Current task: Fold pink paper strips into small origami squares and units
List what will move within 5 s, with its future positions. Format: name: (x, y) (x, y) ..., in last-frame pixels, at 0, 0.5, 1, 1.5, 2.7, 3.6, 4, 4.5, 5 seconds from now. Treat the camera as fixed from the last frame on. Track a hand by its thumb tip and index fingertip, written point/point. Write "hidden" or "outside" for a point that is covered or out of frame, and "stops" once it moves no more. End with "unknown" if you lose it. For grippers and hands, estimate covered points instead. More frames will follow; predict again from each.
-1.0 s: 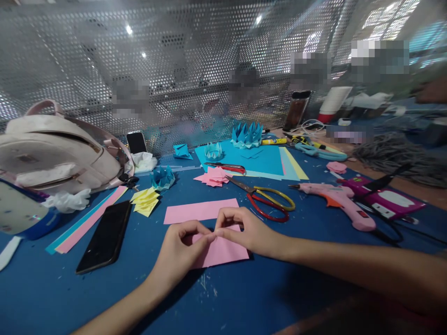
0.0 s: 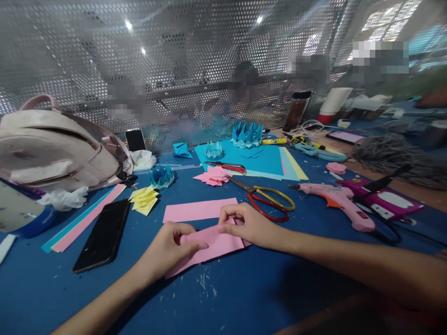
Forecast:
pink paper piece: (211, 245) (211, 244) (211, 244) (209, 242) (214, 247) (214, 246) (214, 245) (206, 240) (197, 243)
left hand: (208, 242)/(189, 254) (211, 241)/(188, 255) (212, 240)/(191, 256) (205, 235)/(198, 244) (210, 238)/(212, 240) (213, 235)/(211, 238) (212, 236)/(212, 239) (204, 232)/(202, 236) (204, 234)/(198, 243)
right hand: (215, 230)/(223, 232) (213, 231)/(225, 232) (214, 230)/(225, 233) (216, 227)/(223, 229) (217, 237)/(216, 239) (216, 233)/(216, 236) (215, 232)/(217, 236) (215, 234)/(218, 233) (214, 232)/(220, 234)

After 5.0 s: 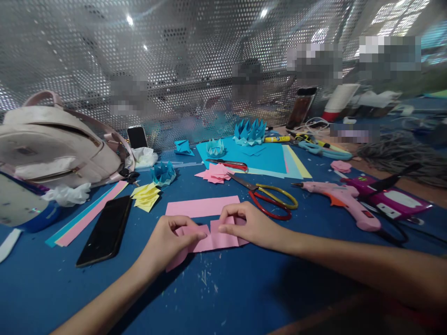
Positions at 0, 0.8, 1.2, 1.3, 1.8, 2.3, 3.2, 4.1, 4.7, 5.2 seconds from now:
pink paper piece: (199, 240) (193, 231) (192, 219) (196, 221) (208, 246) (218, 250) (207, 230) (215, 238) (214, 229) (215, 229)
pink paper rectangle: hidden (230, 227) (233, 214) (239, 217) stops
left hand: (206, 231)/(200, 240) (197, 232)/(185, 236) (195, 220)/(194, 221) (199, 225)/(202, 220) (215, 242)/(215, 226) (216, 244)/(213, 247) (209, 225)/(210, 225) (220, 238)/(211, 239) (218, 231)/(210, 231) (215, 228)/(210, 236)
right hand: (217, 229)/(223, 231) (218, 219)/(229, 221) (225, 198)/(221, 192) (224, 202)/(218, 195) (215, 238)/(219, 233) (218, 233)/(219, 235) (219, 227)/(221, 227) (216, 234)/(216, 218) (218, 223)/(221, 219) (219, 223)/(218, 216)

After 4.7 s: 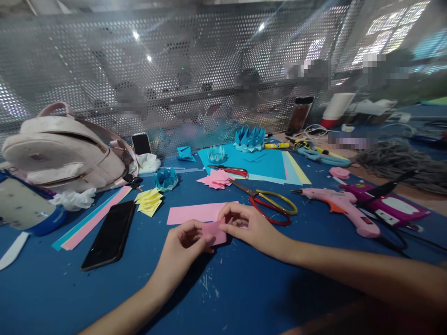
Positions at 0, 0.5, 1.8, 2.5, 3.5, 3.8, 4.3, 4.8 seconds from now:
left hand: (218, 235)/(211, 236) (215, 232)/(211, 241) (214, 233)/(209, 248) (213, 233)/(208, 249) (211, 229)/(206, 244) (208, 228)/(204, 242) (206, 225)/(204, 237) (207, 225)/(206, 235)
right hand: (218, 228)/(221, 224) (219, 227)/(218, 221) (218, 228)/(233, 232) (219, 228)/(216, 215) (220, 229)/(214, 207) (218, 228)/(215, 210) stops

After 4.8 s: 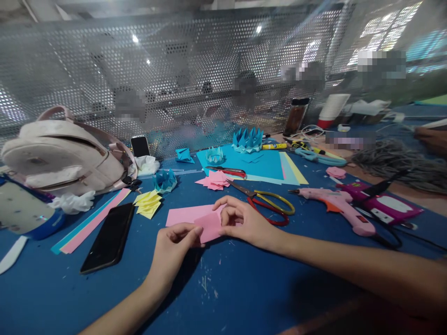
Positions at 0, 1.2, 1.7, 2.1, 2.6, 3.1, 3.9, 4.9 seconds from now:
pink paper piece: (210, 227) (214, 235) (215, 237) (212, 234) (210, 228) (208, 233) (218, 254) (215, 251)
left hand: (205, 226)/(204, 237) (208, 233)/(208, 247) (210, 234)/(209, 250) (208, 231)/(206, 245) (205, 227)/(203, 239) (206, 228)/(195, 226) (217, 241)/(212, 241) (214, 240)/(209, 242)
right hand: (217, 233)/(214, 211) (218, 227)/(212, 205) (219, 224)/(211, 201) (218, 225)/(210, 206) (218, 237)/(209, 214) (218, 237)/(206, 217) (215, 240)/(217, 241) (215, 238)/(219, 237)

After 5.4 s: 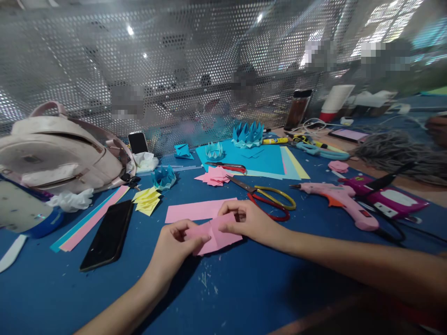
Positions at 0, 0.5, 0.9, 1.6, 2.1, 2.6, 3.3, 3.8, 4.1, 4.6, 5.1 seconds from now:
pink paper piece: (212, 237) (201, 232) (199, 232) (197, 223) (191, 221) (195, 217) stops
pink paper rectangle: (230, 217) (230, 217) (230, 217) (230, 217) (230, 217) (230, 217) (229, 206) (222, 238) (217, 237) (207, 238) (207, 231)
small pink paper square: hidden (222, 226) (221, 224) (220, 219) (229, 203) (218, 211) (212, 228) stops
left hand: (213, 236)/(202, 241) (213, 235)/(205, 240) (209, 229)/(204, 238) (211, 229)/(207, 233) (206, 227)/(202, 230) (194, 214)/(189, 204) (214, 249)/(228, 240) (214, 235)/(203, 208) (211, 230)/(202, 211) (208, 229)/(219, 231) (219, 243)/(209, 215)
right hand: (215, 229)/(222, 226) (217, 226)/(227, 223) (216, 229)/(226, 226) (217, 223)/(223, 219) (222, 208)/(229, 207) (223, 202)/(215, 192) (227, 205)/(222, 196) (218, 233)/(213, 210) (224, 217)/(213, 221) (216, 234)/(221, 228) (218, 232)/(219, 235)

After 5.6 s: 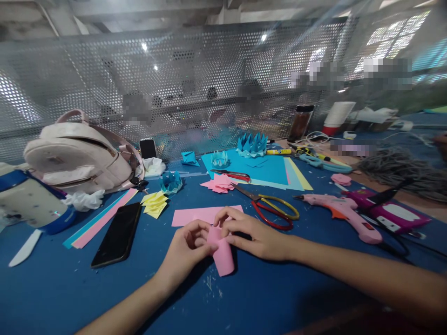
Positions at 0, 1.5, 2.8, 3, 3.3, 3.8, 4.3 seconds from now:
pink paper rectangle: (221, 252) (221, 246) (222, 243) (221, 241) (219, 238) (214, 234) (226, 250)
left hand: (223, 245)/(213, 234) (226, 246)/(215, 250) (219, 239)/(213, 250) (218, 236)/(212, 249) (216, 233)/(210, 244) (212, 228)/(207, 238) (221, 243)/(216, 253)
right hand: (226, 241)/(225, 245) (224, 249)/(218, 232) (222, 228)/(229, 232) (222, 228)/(232, 234) (220, 231)/(231, 236) (222, 232)/(230, 237) (221, 240)/(228, 241)

